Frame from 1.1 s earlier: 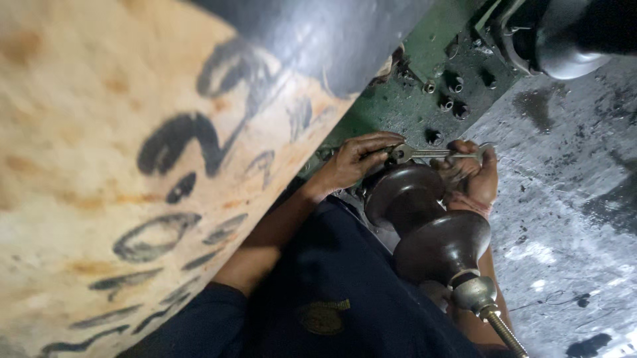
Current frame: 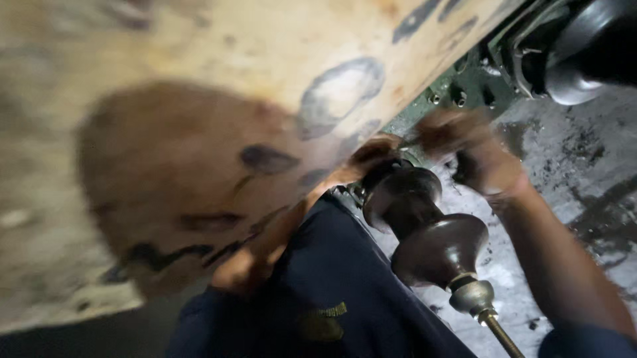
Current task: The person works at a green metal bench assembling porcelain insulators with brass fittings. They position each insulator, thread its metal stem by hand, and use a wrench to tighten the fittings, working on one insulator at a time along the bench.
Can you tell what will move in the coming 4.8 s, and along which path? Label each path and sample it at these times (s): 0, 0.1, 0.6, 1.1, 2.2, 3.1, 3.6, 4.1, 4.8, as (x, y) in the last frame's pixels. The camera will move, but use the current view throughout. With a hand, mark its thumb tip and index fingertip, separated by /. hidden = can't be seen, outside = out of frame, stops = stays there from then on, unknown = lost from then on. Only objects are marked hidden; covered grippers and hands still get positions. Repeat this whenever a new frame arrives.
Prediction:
silver open-ended wrench: (423, 139) (481, 135) (427, 174) hidden (451, 157) (473, 148) (442, 165) stops
right hand: (429, 186)/(416, 170) (564, 103)/(514, 141) (460, 182)/(446, 180) (358, 185)/(376, 182) (504, 156)/(479, 154) (495, 140)/(472, 154) (495, 166)/(462, 163) (378, 164)/(368, 161) (488, 157)/(471, 165)

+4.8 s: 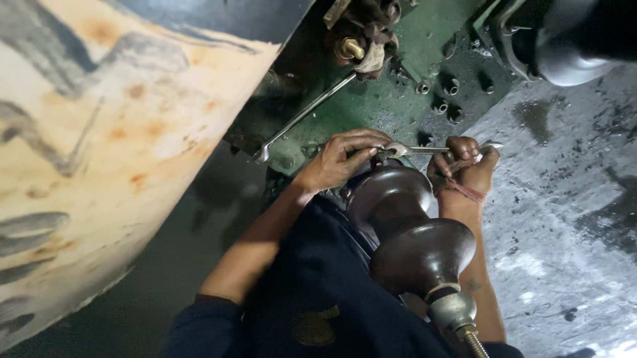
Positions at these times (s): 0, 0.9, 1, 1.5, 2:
silver open-ended wrench: (443, 150) (436, 157) (433, 142) (447, 106) (431, 164)
right hand: (490, 143)/(471, 154) (486, 145)/(471, 147) (509, 106)/(483, 114) (441, 103)/(436, 133) (482, 155)/(466, 167)

